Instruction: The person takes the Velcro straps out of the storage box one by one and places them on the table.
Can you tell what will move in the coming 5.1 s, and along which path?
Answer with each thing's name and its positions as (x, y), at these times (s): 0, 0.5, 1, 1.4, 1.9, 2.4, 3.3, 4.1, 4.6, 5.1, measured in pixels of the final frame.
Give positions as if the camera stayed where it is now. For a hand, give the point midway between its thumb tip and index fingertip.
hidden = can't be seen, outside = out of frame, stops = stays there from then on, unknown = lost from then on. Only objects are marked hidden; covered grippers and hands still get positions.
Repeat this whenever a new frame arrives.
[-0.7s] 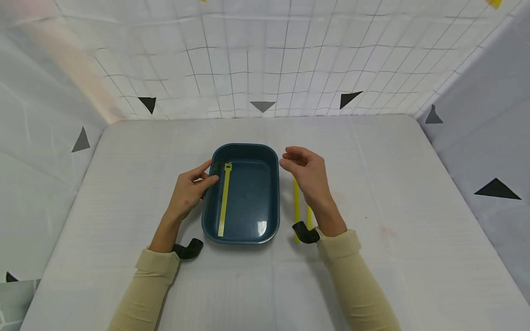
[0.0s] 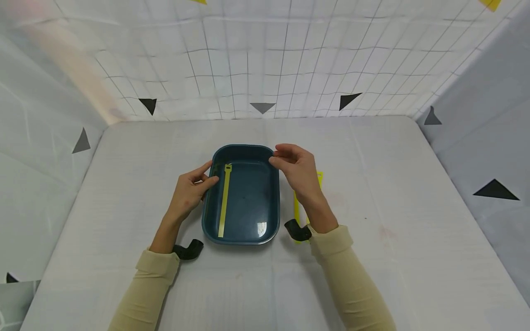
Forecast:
right hand: (278, 153) (268, 151) (261, 152) (255, 152) (248, 153) (239, 151) (239, 160) (231, 163) (232, 166) (231, 173)

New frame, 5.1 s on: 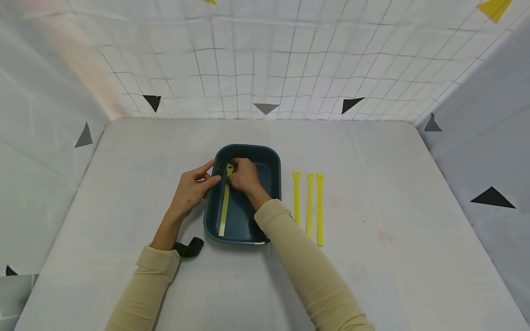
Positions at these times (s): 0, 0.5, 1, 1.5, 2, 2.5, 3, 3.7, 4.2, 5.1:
yellow Velcro strap: (225, 200) (225, 201) (223, 197) (224, 196) (223, 193) (224, 191) (225, 189) (226, 188) (235, 186) (250, 186)
right hand: (234, 172) (235, 171) (233, 166) (234, 162) (233, 159) (234, 160) (235, 158) (236, 156) (244, 153) (259, 152)

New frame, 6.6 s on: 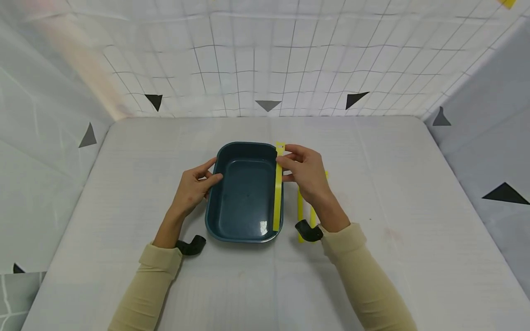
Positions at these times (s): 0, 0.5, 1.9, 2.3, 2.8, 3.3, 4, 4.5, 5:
yellow Velcro strap: (278, 188) (290, 190) (310, 198) (316, 201) (322, 205) (330, 210) (335, 214) stops
right hand: (286, 151) (296, 154) (318, 163) (322, 167) (329, 171) (337, 176) (342, 180) stops

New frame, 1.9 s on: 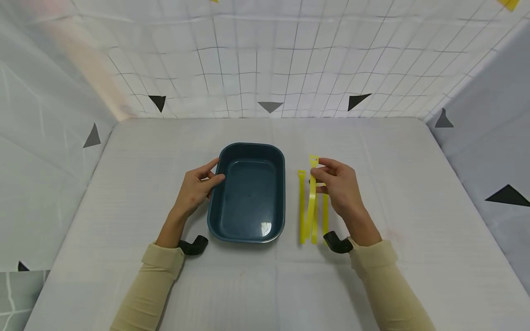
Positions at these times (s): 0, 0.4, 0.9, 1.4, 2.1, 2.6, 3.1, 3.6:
yellow Velcro strap: (312, 199) (317, 202) (323, 206) (331, 211) (337, 215) stops
right hand: (320, 164) (323, 168) (331, 172) (339, 177) (343, 181) stops

